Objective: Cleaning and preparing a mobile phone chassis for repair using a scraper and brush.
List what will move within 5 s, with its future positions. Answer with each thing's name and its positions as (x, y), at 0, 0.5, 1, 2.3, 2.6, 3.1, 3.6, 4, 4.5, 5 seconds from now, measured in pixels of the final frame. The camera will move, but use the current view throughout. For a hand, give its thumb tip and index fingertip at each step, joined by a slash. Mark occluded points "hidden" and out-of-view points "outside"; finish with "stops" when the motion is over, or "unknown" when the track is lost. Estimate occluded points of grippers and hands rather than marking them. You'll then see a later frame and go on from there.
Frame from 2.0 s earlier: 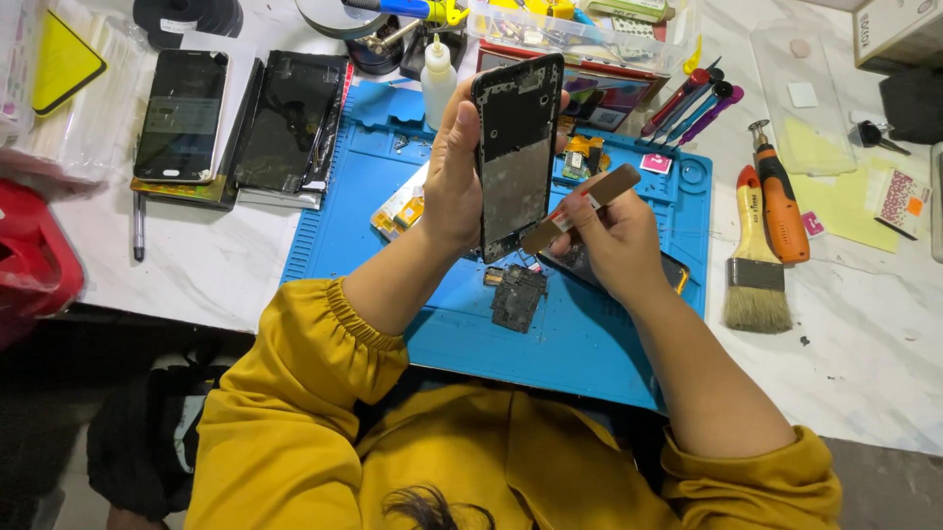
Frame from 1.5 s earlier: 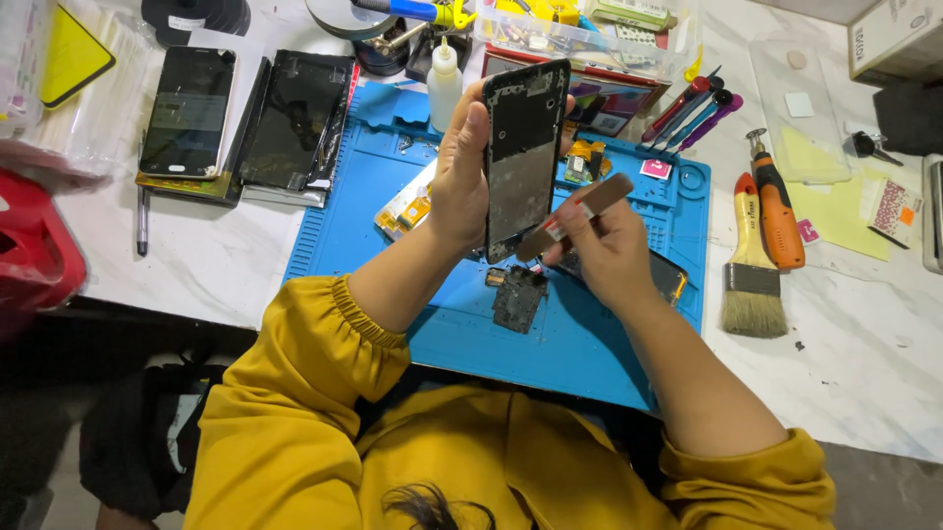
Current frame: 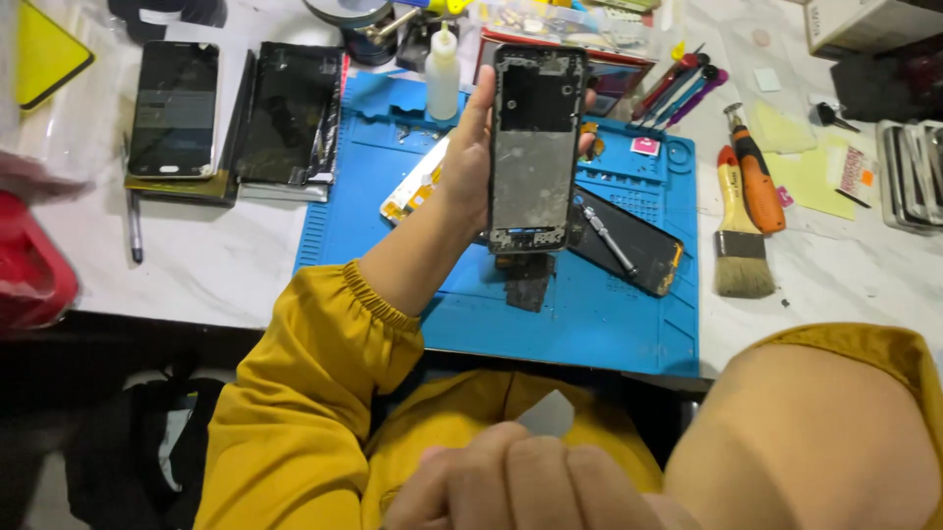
black phone chassis: (535, 150) (522, 152) (520, 158) (501, 141) (505, 135) (497, 133) (501, 138) (502, 142) (528, 170) (522, 163)
paintbrush with red-tipped handle: (738, 227) (738, 227) (738, 227) (570, 228) (568, 241) (594, 214) (591, 250) (599, 221) (656, 185) (651, 185)
left hand: (489, 71)/(580, 78) (480, 75)/(556, 71) (484, 79)/(539, 72) (464, 72)/(502, 40) (467, 71)/(503, 42) (450, 74)/(496, 50) (459, 74)/(499, 56) (458, 72)/(506, 59) (493, 94)/(555, 97) (477, 86)/(542, 86)

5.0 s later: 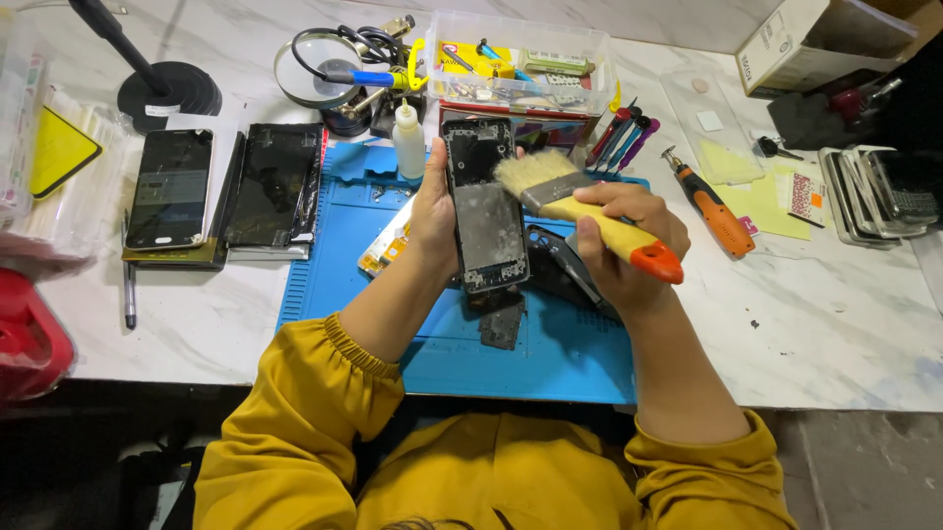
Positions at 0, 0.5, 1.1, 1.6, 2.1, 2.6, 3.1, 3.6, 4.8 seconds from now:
black phone chassis: (486, 205) (496, 219) (495, 219) (489, 206) (490, 207) (488, 206) (486, 203) (497, 215) (500, 227)
flat metal scraper: (601, 271) (601, 271) (601, 271) (601, 271) (601, 271) (598, 268) (554, 243) (535, 250) (522, 264)
paintbrush with red-tipped handle: (584, 212) (594, 198) (578, 198) (688, 208) (692, 256) stops
left hand: (440, 142)/(497, 138) (448, 146)/(494, 139) (454, 144)/(492, 126) (448, 141)/(513, 140) (449, 143)/(515, 140) (451, 142)/(503, 142) (449, 140)/(502, 142) (474, 150)/(503, 135) (490, 165)/(512, 157)
right hand: (579, 219)/(608, 219) (610, 204)/(622, 203) (585, 212)/(599, 202) (682, 194)/(700, 177) (652, 234)/(663, 210) (599, 266)/(605, 259) (560, 241)/(561, 245) (562, 222)/(553, 253) (510, 248)/(537, 255)

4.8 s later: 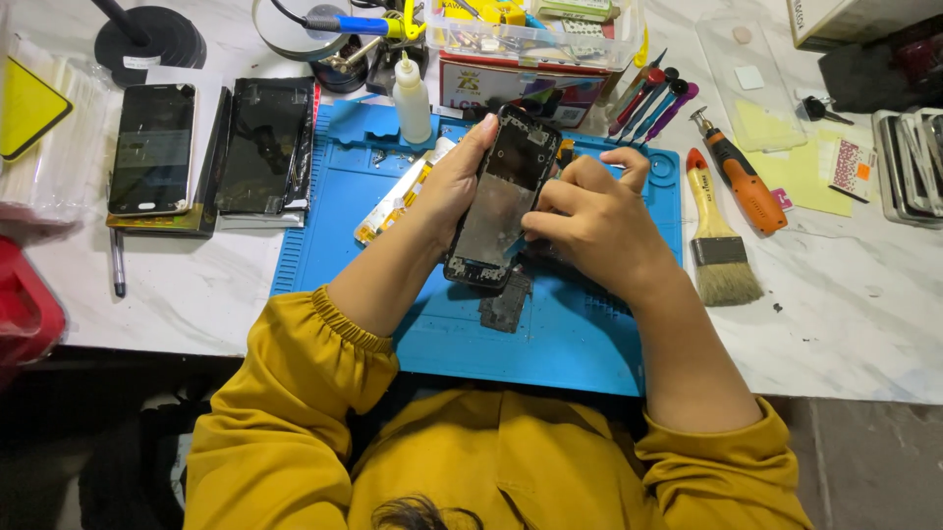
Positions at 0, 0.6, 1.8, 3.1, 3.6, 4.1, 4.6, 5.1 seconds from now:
black phone chassis: (502, 197) (500, 194) (492, 175) (489, 183) (489, 181) (485, 176) (484, 171) (472, 163)
flat metal scraper: (519, 246) hidden hidden (554, 197) (546, 203) (556, 195) (555, 199) (558, 187)
left hand: (493, 127)/(519, 118) (491, 119)/(517, 110) (462, 104)/(489, 69) (460, 105)/(493, 92) (458, 106)/(489, 100) (451, 102)/(498, 97) (438, 99)/(494, 87) (414, 96)/(483, 82)
right hand: (511, 223)/(541, 230) (496, 244)/(527, 242) (510, 228)/(527, 237) (540, 198)/(547, 211) (530, 207)/(540, 215) (539, 201)/(547, 207) (538, 204)/(542, 208) (543, 186)/(546, 193)

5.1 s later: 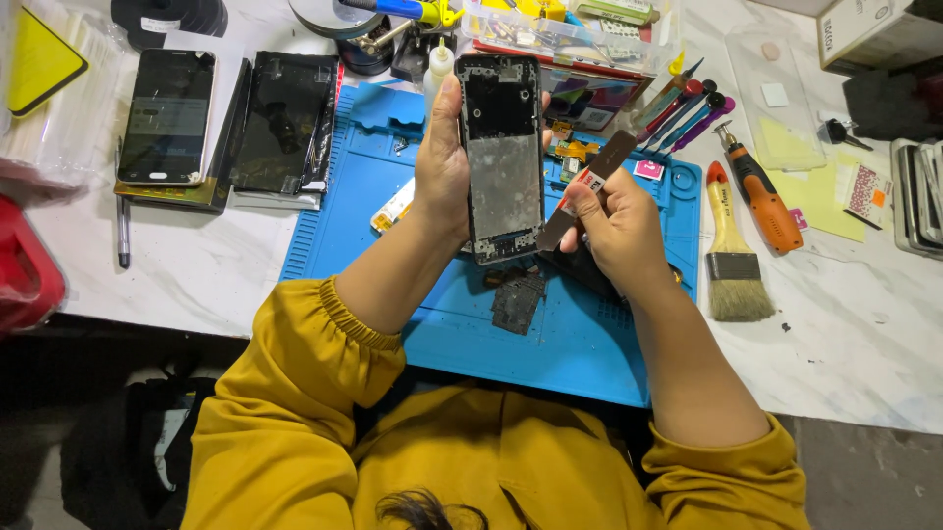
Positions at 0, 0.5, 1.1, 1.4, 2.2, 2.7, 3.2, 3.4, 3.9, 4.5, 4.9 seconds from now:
black phone chassis: (502, 158) (497, 150) (488, 148) (482, 144) (478, 136) (476, 135) (467, 129) (463, 125) (472, 130) stops
flat metal scraper: (586, 188) (615, 175) (600, 183) (595, 180) (609, 184) (584, 197) (585, 195) (584, 204) (564, 214) (628, 190) (577, 212)
left hand: (451, 83)/(521, 75) (437, 79)/(519, 63) (427, 79)/(509, 72) (417, 79)/(495, 64) (406, 78)/(491, 54) (406, 82)/(427, 30) (391, 82)/(448, 38) (388, 84)/(421, 31) (398, 92)/(406, 27) (398, 84)/(421, 27) (399, 88)/(415, 27)
right hand: (571, 186)/(572, 194) (606, 170)/(604, 180) (587, 179)/(583, 188) (585, 172)/(584, 184) (600, 177)/(597, 181) (580, 189)/(576, 193) (582, 187)/(578, 189) (576, 199)/(573, 204) (556, 206)/(552, 211) (634, 179)/(625, 180) (564, 206)/(561, 208)

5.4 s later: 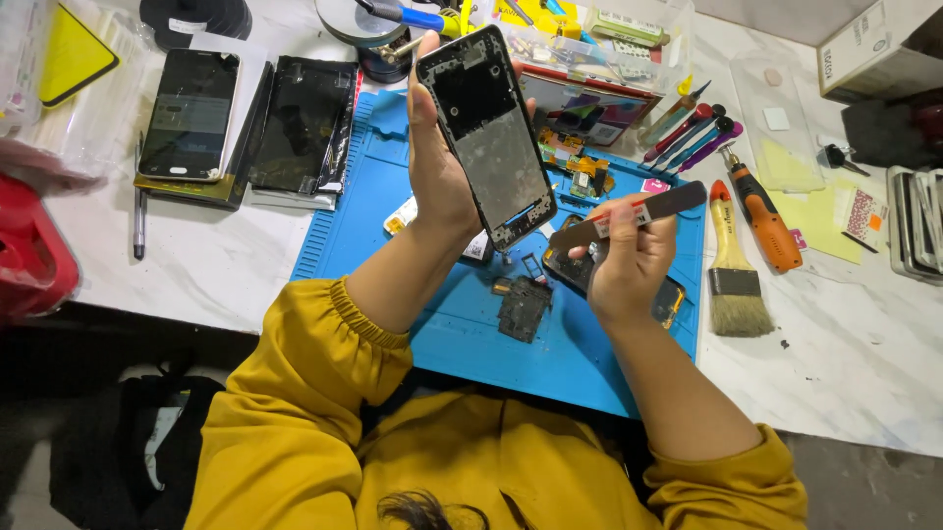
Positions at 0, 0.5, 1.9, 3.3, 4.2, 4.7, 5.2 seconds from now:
black phone chassis: (486, 137) (497, 148) (543, 173) (565, 164) (469, 111) (470, 116) (470, 119)
flat metal scraper: (629, 215) (545, 297) hidden hidden hidden hidden hidden
black phone back cover: (613, 274) (613, 274) (613, 274) (613, 274) (613, 274) (619, 275) (606, 230)
left hand: (417, 92)/(434, 36) (430, 96)/(507, 69) (552, 141)/(514, 71) (519, 128)/(532, 84) (379, 57)/(499, 52) (388, 58)/(498, 54) (391, 61)/(503, 55)
right hand: (616, 210)/(607, 211) (516, 253)/(508, 250) (523, 243)/(539, 208) (593, 211)/(581, 182) (656, 202)/(642, 210) (636, 247)/(638, 251) (624, 231)/(618, 224)

